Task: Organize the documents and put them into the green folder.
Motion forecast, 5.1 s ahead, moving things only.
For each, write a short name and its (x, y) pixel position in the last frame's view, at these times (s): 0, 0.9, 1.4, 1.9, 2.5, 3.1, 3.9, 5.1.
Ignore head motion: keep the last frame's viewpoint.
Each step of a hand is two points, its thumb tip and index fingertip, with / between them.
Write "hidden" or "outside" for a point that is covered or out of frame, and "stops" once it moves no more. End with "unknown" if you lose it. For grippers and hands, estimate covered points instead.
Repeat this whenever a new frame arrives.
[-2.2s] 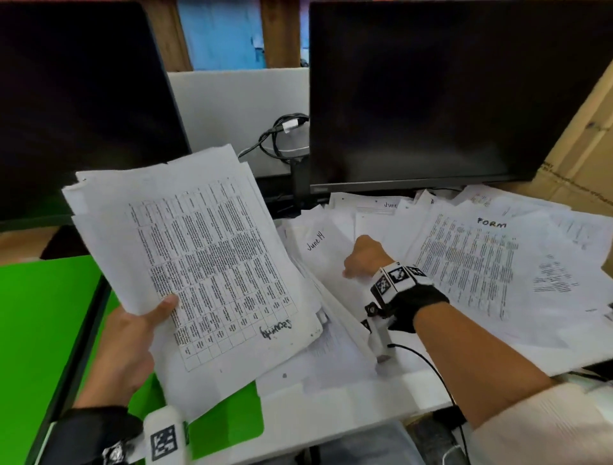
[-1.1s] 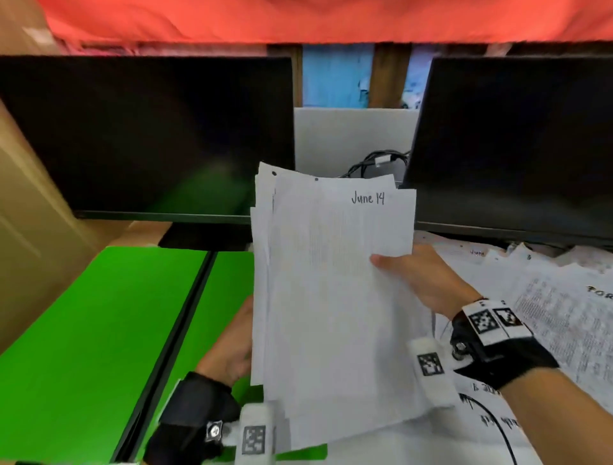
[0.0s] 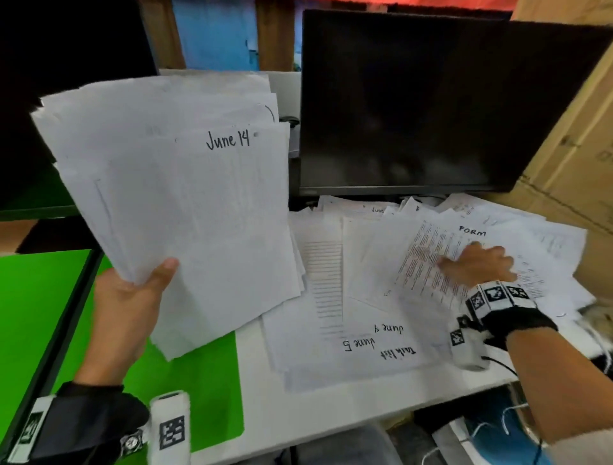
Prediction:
thick stack of white documents: (182, 206) (220, 210) (227, 213) (228, 221) (159, 199) (200, 210) (136, 203) (193, 209)
sheets marked June 14: (196, 230) (236, 230) (242, 238) (241, 241) hidden hidden hidden hidden
printed sheets marked FORM: (450, 268) (462, 247) (419, 262) (416, 260) (295, 226) (206, 209) (155, 232) (217, 237)
left hand: (175, 260)/(169, 245) (209, 257)/(201, 237) (213, 262)/(208, 244) (211, 265)/(208, 250) (190, 285)/(202, 310) (149, 231)/(167, 211) (129, 254)/(119, 238) (180, 258)/(173, 240)
right hand: (436, 257)/(476, 256) (511, 252)/(511, 255) (480, 273)/(485, 269) (469, 256)/(474, 247) (338, 212)/(331, 206) (281, 202)/(286, 178) (398, 272)/(450, 257) (397, 265)/(409, 242)

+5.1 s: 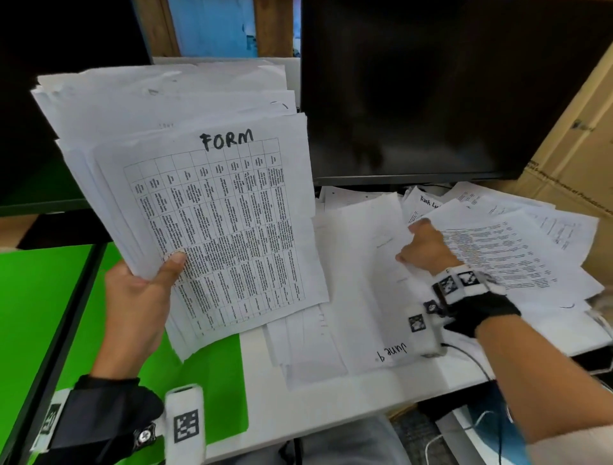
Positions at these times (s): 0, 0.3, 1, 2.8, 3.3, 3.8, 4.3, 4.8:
thick stack of white documents: (192, 201) (208, 202) (220, 198) (182, 219) (204, 243) (219, 251) (222, 267) (187, 206)
printed sheets marked FORM: (216, 230) (231, 228) (240, 222) (206, 241) hidden hidden hidden hidden
sheets marked June 9: (374, 283) (469, 263) (465, 260) (262, 121) (187, 231) (193, 241) (213, 263) (182, 220)
left hand: (180, 252)/(172, 234) (195, 254)/(189, 237) (212, 250)/(207, 231) (172, 250)/(168, 239) unknown
right hand: (401, 256)/(413, 233) (477, 222)/(474, 216) (456, 242)/(452, 231) (383, 148)/(382, 136) (252, 211)/(242, 191) (271, 209)/(267, 192) (262, 215)/(272, 199) (247, 208)/(256, 187)

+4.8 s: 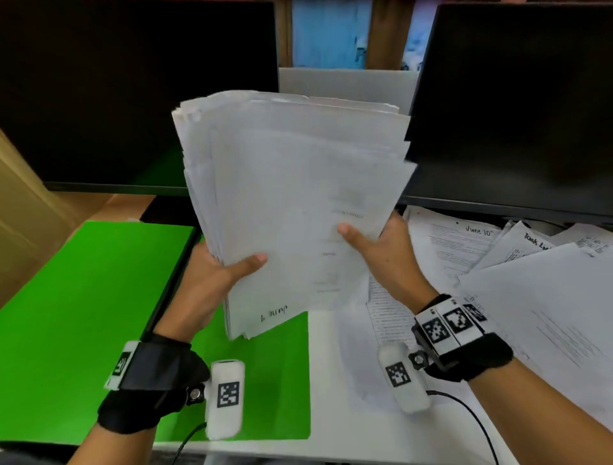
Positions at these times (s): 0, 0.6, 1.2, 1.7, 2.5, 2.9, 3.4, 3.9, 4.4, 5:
thick stack of white documents: (287, 211) (269, 209) (234, 191) (283, 208) (288, 251) (284, 254) (311, 286) (342, 283) (336, 185) (337, 211)
sheets marked June 9: (297, 230) (283, 237) (247, 215) (296, 228) (298, 267) (294, 270) (324, 298) (351, 294) (338, 210) (339, 231)
sheets with a long printed table: (388, 312) (388, 312) (412, 308) (436, 303) (409, 308) (423, 306) (446, 287) (439, 217) (495, 169) hidden
left hand: (265, 259)/(256, 232) (249, 245)/(249, 233) (219, 229)/(218, 233) (259, 240)/(260, 235) (267, 268)/(267, 252) (262, 271)/(261, 253) (278, 289)/(285, 271) (295, 279)/(303, 268) (290, 226)/(281, 198) (307, 253)/(302, 234)
right hand: (342, 221)/(352, 201) (414, 270)/(422, 257) (462, 295)/(465, 297) (472, 290)/(473, 295) (436, 302)/(451, 299) (469, 288)/(471, 288) (456, 286)/(454, 275) (416, 253)/(408, 240) (398, 234)/(405, 209) (386, 241)/(386, 222)

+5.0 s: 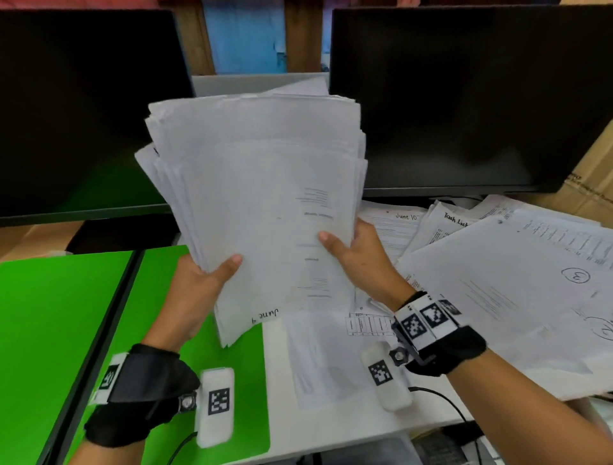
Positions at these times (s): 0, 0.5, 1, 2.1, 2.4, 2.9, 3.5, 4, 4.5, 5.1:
thick stack of white documents: (268, 211) (233, 192) (249, 195) (245, 201) (243, 204) (254, 205) (242, 201) (247, 205) (252, 204) (260, 206)
sheets marked June 9: (273, 230) (251, 218) (265, 220) (263, 228) (264, 230) (272, 232) (260, 228) (268, 231) (274, 228) (282, 229)
sheets marked with circled 3: (503, 288) (484, 286) (466, 288) (466, 293) (461, 300) (467, 298) (478, 300) (476, 294) (485, 286) (492, 280)
left hand: (244, 256)/(236, 238) (214, 246)/(210, 232) (225, 248)/(224, 237) (227, 259)/(223, 246) (226, 258)/(223, 245) (232, 258)/(230, 247) (227, 258)/(223, 245) (234, 259)/(231, 247) (238, 257)/(237, 245) (248, 259)/(246, 246)
right hand: (318, 233)/(318, 215) (457, 257)/(424, 241) (409, 276)/(392, 268) (414, 306)/(391, 294) (406, 314)/(384, 307) (408, 321)/(398, 318) (426, 271)/(399, 268) (411, 310)/(385, 307) (443, 292)/(440, 299) (443, 305)/(437, 305)

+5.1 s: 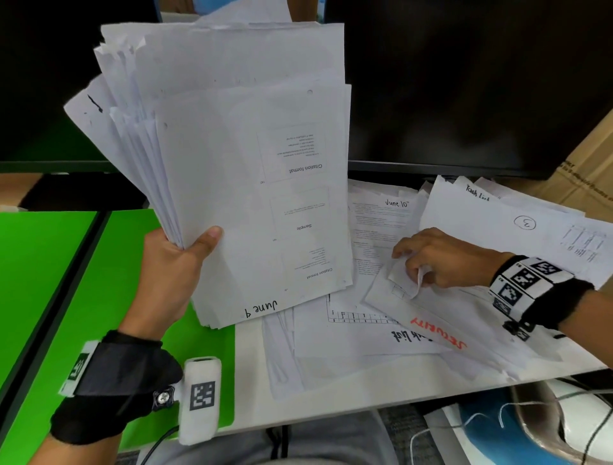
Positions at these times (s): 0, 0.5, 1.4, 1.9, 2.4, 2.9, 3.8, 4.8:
thick stack of white documents: (235, 168) (246, 166) (235, 169) (245, 173) (240, 215) (235, 161) (233, 137) (219, 149)
sheets marked with circled 3: (474, 264) (470, 278) (414, 239) (295, 185) (268, 235) (273, 182) (240, 155) (221, 171)
left hand: (219, 227)/(217, 212) (225, 227)/(223, 213) (210, 219)/(208, 206) (212, 224)/(218, 208) (197, 214)/(214, 206) (225, 208)/(202, 154) (181, 168)/(171, 146) (183, 198)/(162, 163)
right hand: (421, 287)/(416, 285) (416, 267)/(407, 264) (387, 176)/(385, 169) (348, 95)/(336, 84) (303, 129)/(304, 121) (308, 85)/(315, 89) (291, 163)/(300, 143) (274, 158)/(291, 133)

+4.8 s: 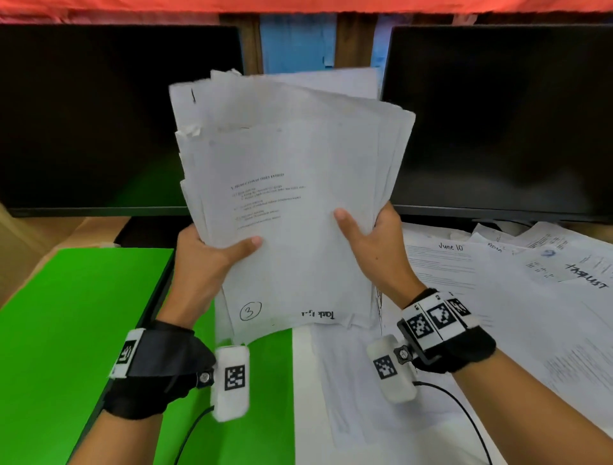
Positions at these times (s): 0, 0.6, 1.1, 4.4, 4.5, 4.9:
thick stack of white documents: (292, 201) (293, 215) (280, 204) hidden (239, 244) (221, 250)
sheets marked with circled 3: (292, 221) (293, 235) (281, 222) hidden (241, 256) (223, 262)
printed sheets marked June 10: (441, 273) (441, 273) (441, 273) (490, 299) (479, 313) (425, 298)
right hand: (339, 209)/(354, 186) (323, 218)/(352, 187) (325, 224)/(334, 200) (520, 245)/(515, 242) (486, 259)/(486, 249) (432, 272)/(448, 265)

